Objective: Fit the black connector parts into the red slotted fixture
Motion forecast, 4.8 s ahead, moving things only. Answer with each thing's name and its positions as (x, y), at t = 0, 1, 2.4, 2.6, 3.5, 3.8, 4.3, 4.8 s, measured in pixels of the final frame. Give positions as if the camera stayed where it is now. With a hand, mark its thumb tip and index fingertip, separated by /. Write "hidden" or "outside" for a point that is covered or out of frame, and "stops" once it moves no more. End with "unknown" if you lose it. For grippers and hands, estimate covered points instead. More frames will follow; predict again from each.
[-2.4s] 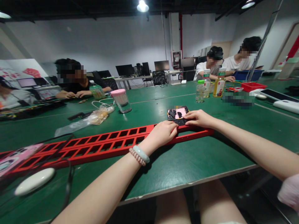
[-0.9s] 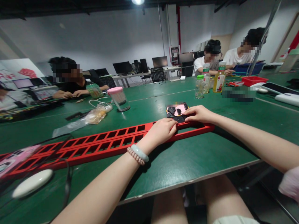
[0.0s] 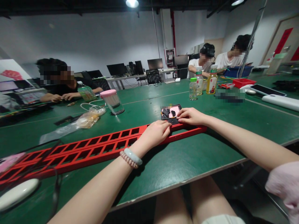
right hand: (180, 120)/(178, 121) (178, 114)/(176, 113) (184, 118)/(179, 111) (186, 116)/(179, 109) (184, 123)/(180, 115) (184, 123)/(180, 116) (183, 123)/(179, 116) (184, 123)/(182, 121)

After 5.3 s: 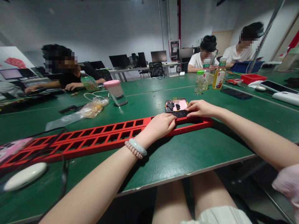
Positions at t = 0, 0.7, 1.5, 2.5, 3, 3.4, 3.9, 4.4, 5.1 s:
black connector part: (171, 105) (171, 105) (169, 107) (177, 99) (183, 106) (179, 112) (177, 116) (176, 122) (175, 124)
right hand: (188, 117)/(187, 116) (183, 119)/(185, 116) (173, 113)/(166, 109) (180, 103)/(176, 92) (181, 108)/(181, 102) (179, 117)/(175, 110) (177, 124)/(173, 113) (177, 128)/(172, 122) (177, 129)/(177, 127)

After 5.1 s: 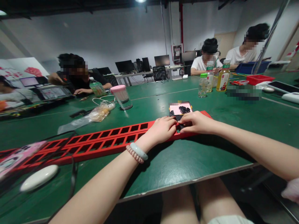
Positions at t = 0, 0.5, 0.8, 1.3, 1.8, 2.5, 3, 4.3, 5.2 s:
black connector part: (187, 110) (187, 110) (187, 110) (187, 110) (187, 106) (187, 102) (186, 112) (186, 122) (187, 124)
left hand: (177, 126)/(179, 124) (177, 126)/(178, 125) (177, 126)/(178, 126) (177, 126)/(178, 126) (176, 126)/(178, 126) (176, 126)/(179, 125) (176, 128)/(182, 125) (180, 131)/(186, 129) (180, 131)/(186, 129)
right hand: (182, 131)/(182, 129) (183, 133)/(180, 129) (182, 132)/(179, 129) (180, 140)/(183, 131) (181, 110)/(180, 110) (190, 105)/(186, 98) (187, 116)/(184, 110) (187, 130)/(183, 122) (187, 131)/(185, 123)

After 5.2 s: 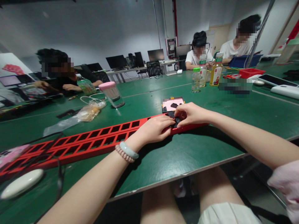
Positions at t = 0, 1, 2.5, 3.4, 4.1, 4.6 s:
black connector part: (174, 106) (174, 106) (173, 101) (179, 103) (181, 116) (181, 119)
right hand: (178, 129)/(177, 120) (178, 131)/(179, 126) (174, 101)/(173, 102) (179, 101)/(178, 98) (183, 124)/(179, 115) (184, 128)/(179, 118)

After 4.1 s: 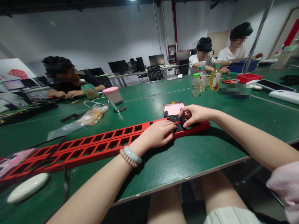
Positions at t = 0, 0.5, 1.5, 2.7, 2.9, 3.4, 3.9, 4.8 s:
black connector part: (183, 121) (183, 124) (183, 125) (181, 126) (181, 127) stops
right hand: (185, 128)/(181, 120) (186, 132)/(181, 122) (184, 132)/(181, 124) (183, 132)/(188, 130) (183, 131)/(188, 129) (186, 131)/(187, 128) (183, 133)/(185, 132) (170, 117)/(164, 114)

